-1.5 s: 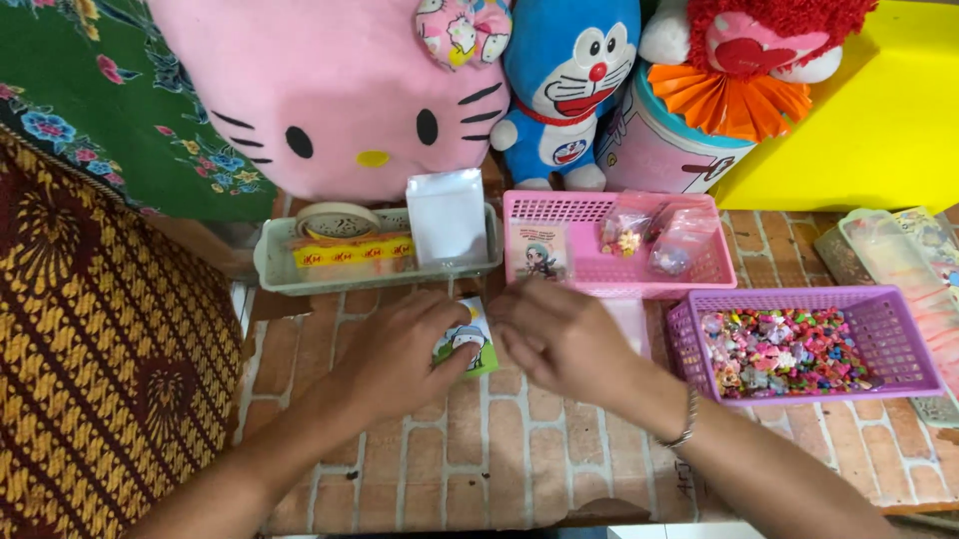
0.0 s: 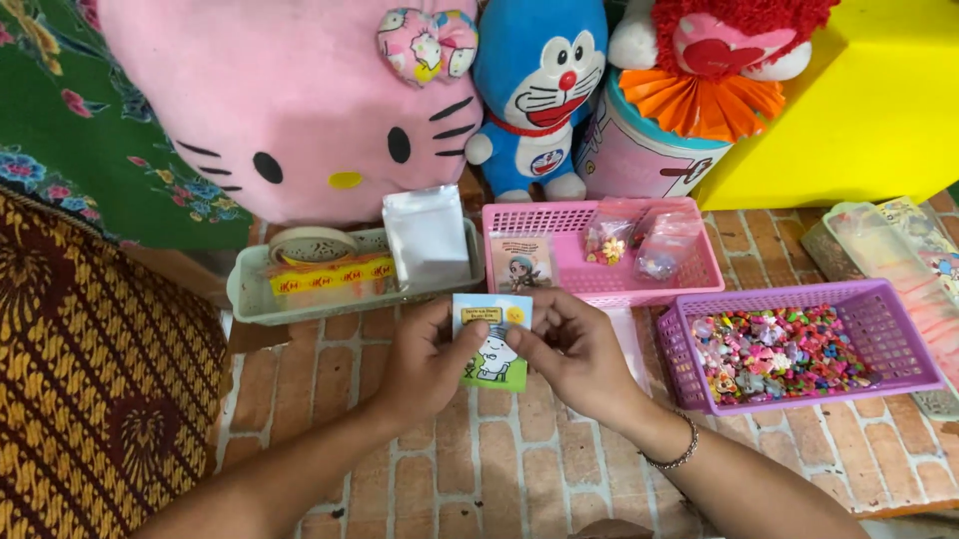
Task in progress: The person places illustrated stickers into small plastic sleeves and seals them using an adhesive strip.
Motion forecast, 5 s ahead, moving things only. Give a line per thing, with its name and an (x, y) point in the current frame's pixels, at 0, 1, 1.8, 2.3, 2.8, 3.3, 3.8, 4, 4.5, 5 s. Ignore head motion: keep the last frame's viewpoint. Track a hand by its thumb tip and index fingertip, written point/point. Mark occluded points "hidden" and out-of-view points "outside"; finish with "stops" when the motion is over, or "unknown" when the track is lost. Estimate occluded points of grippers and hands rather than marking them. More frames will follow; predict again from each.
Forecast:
green cartoon-illustrated paper packet: (491, 341) (496, 352) (498, 376) (507, 350) (496, 340) (499, 330) (496, 325) (497, 324) (498, 325) (503, 331)
left hand: (488, 324)/(487, 336) (492, 334)/(486, 353) (489, 327)/(491, 338) (478, 321)/(466, 329) (475, 326)/(481, 311) (488, 322)/(487, 318) (478, 314)/(479, 316) (479, 313)/(479, 315) (491, 305)/(496, 285) (497, 309)/(503, 298)
right hand: (506, 336)/(509, 304) (527, 321)/(522, 327) (511, 336)/(512, 338) (538, 318)/(540, 327) (536, 324)/(529, 308) (532, 307)/(532, 303) (530, 308)/(542, 270) (528, 305)/(533, 266) (535, 309)/(534, 272) (534, 309)/(536, 274)

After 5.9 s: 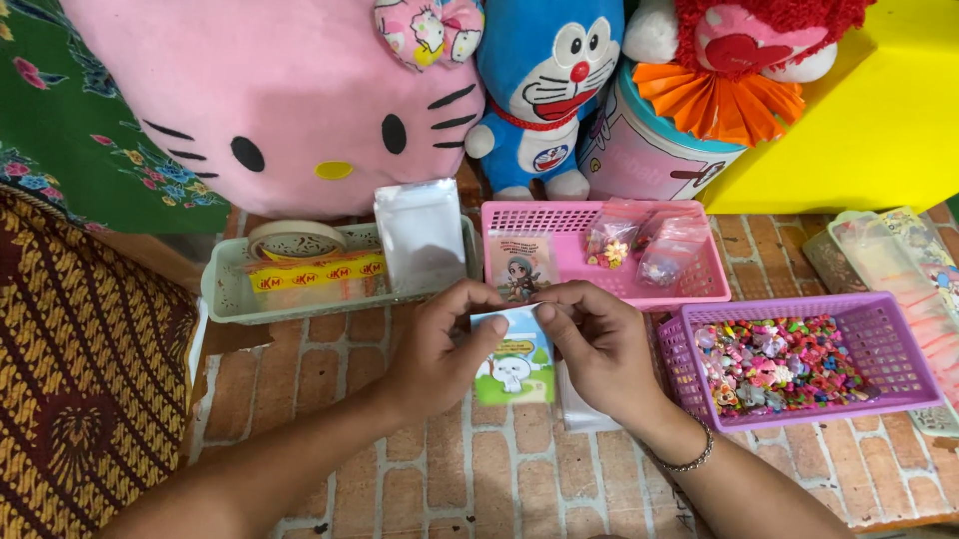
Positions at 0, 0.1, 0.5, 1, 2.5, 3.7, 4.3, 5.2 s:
left hand: (503, 322)/(505, 313) (504, 319)/(510, 320) (507, 318)/(511, 330) (509, 314)/(509, 326) (483, 302)/(484, 315) (515, 354)/(516, 320) (505, 323)/(505, 304) (514, 319)/(512, 318)
right hand: (544, 309)/(534, 300) (547, 307)/(537, 302) (517, 326)/(517, 318) (511, 328)/(518, 326) (546, 307)/(547, 324) (556, 350)/(538, 331) (549, 309)/(572, 266) (517, 323)/(520, 316)

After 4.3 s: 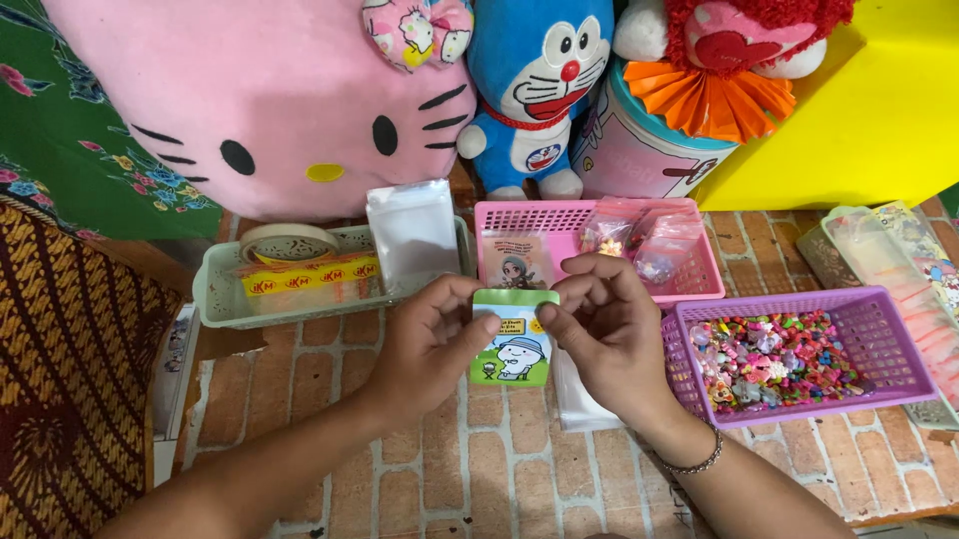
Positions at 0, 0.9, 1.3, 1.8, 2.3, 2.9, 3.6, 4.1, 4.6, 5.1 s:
left hand: (498, 322)/(499, 303) (507, 319)/(506, 317) (504, 324)/(501, 330) (496, 314)/(491, 318) (497, 318)/(494, 327) (498, 321)/(496, 327) (484, 312)/(493, 317) (492, 321)/(483, 321) (495, 328)/(518, 318) (480, 305)/(502, 319)
right hand: (542, 308)/(566, 265) (511, 322)/(513, 315) (520, 322)/(524, 324) (538, 313)/(536, 319) (535, 313)/(531, 323) (538, 318)/(533, 322) (534, 318)/(532, 317) (543, 324)/(541, 323) (531, 335)/(522, 310) (528, 326)/(528, 287)

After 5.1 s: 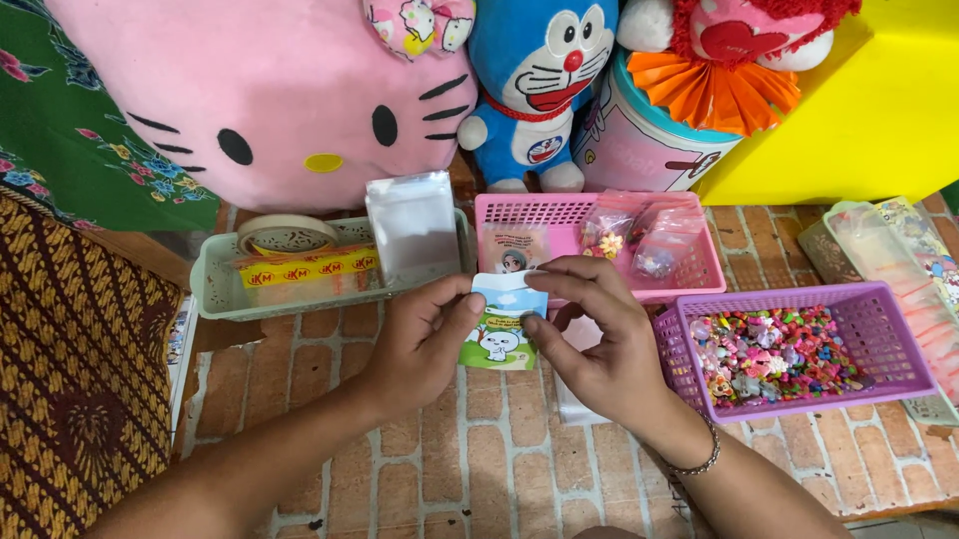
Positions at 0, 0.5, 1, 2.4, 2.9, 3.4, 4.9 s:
green cartoon-illustrated paper packet: (502, 322) (498, 323) (498, 316) (498, 315) (490, 317) (501, 304) (527, 314)
left hand: (480, 297)/(503, 311) (491, 311)/(497, 283) (482, 309)/(499, 272) (494, 316)/(501, 275) (501, 323)/(500, 275) (519, 331)/(497, 247) (513, 337)/(527, 264)
right hand: (529, 318)/(530, 279) (532, 316)/(533, 304) (519, 334)/(522, 314) (520, 332)/(522, 316) (512, 339)/(509, 318) (526, 323)/(526, 297) (513, 353)/(527, 337)

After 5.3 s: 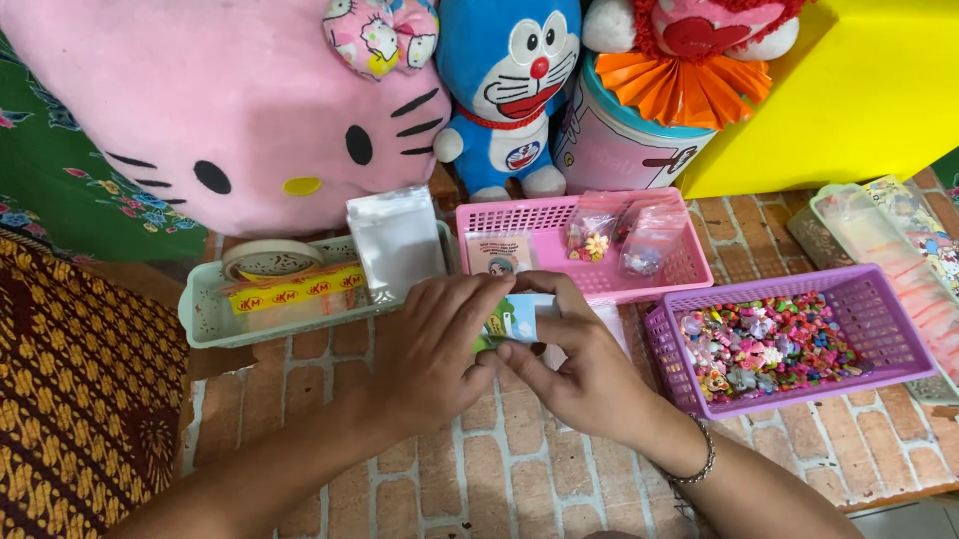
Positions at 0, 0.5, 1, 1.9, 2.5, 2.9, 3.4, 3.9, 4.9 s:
green cartoon-illustrated paper packet: (509, 320) (511, 321) (494, 319) (494, 319) (504, 328) (497, 345) (489, 357) (495, 358) (487, 356)
left hand: (486, 339)/(506, 280) (488, 340)/(509, 283) (501, 354)/(483, 280) (512, 352)/(467, 284) (477, 316)/(483, 314) (486, 316)/(483, 339) (483, 319)/(493, 322) (490, 319)/(500, 325) (475, 313)/(482, 329)
right hand: (500, 350)/(503, 341) (505, 352)/(493, 325) (511, 349)/(509, 310) (504, 353)/(527, 323) (527, 319)/(531, 309) (523, 321)/(516, 293) (511, 338)/(503, 322) (514, 331)/(517, 311) (535, 333)/(539, 343)

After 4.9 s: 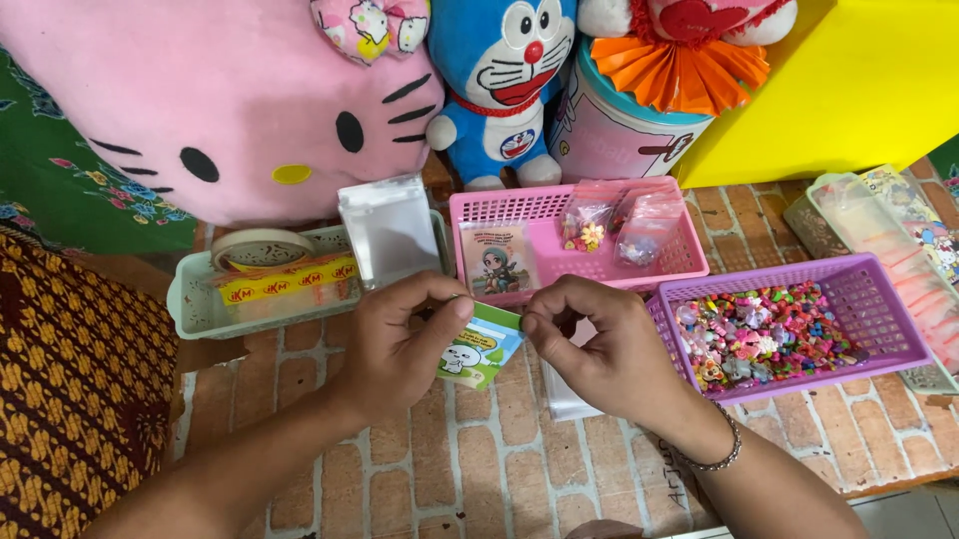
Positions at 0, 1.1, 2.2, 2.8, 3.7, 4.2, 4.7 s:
green cartoon-illustrated paper packet: (479, 344) (494, 329) (559, 349) (544, 355) (536, 342) (535, 341) (529, 337)
clear plastic sleeve: hidden hidden (622, 391) (622, 391) (622, 391) (608, 377) (658, 377)
left hand: (467, 301)/(474, 317) (473, 290)/(483, 295) (555, 328)/(557, 330) (538, 325)/(545, 337) (527, 316)/(538, 324) (526, 316)/(538, 322) (514, 312)/(526, 313)
right hand: (529, 321)/(532, 331) (518, 299)/(513, 298) (609, 305)/(601, 296) (589, 356)/(583, 331) (581, 339)/(582, 334) (581, 342)/(581, 336) (591, 315)/(598, 294)

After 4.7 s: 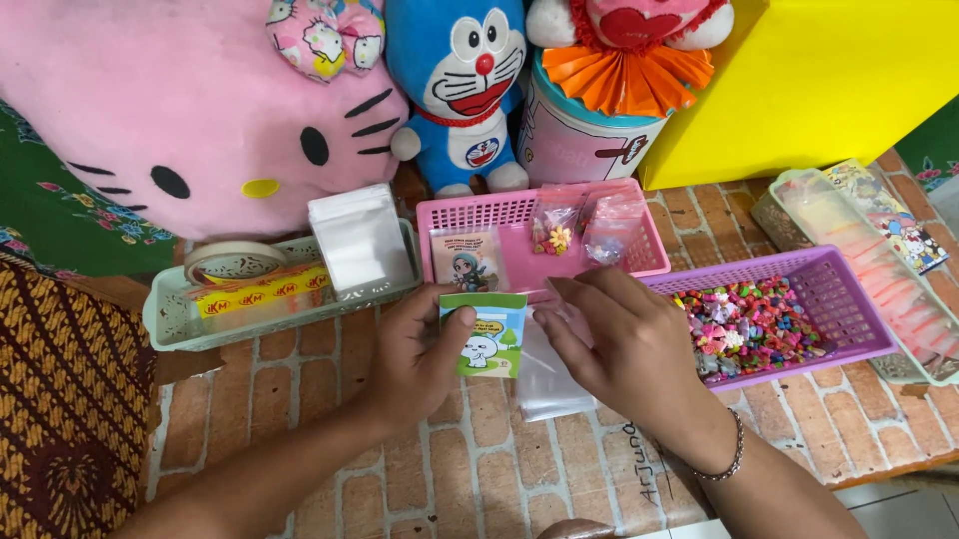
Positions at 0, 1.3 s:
green cartoon-illustrated paper packet: (484, 335) (459, 316)
clear plastic sleeve: (554, 356) (429, 320)
left hand: (468, 312)/(483, 312) (438, 291)/(456, 292)
right hand: (544, 312)/(550, 292) (486, 318)/(487, 330)

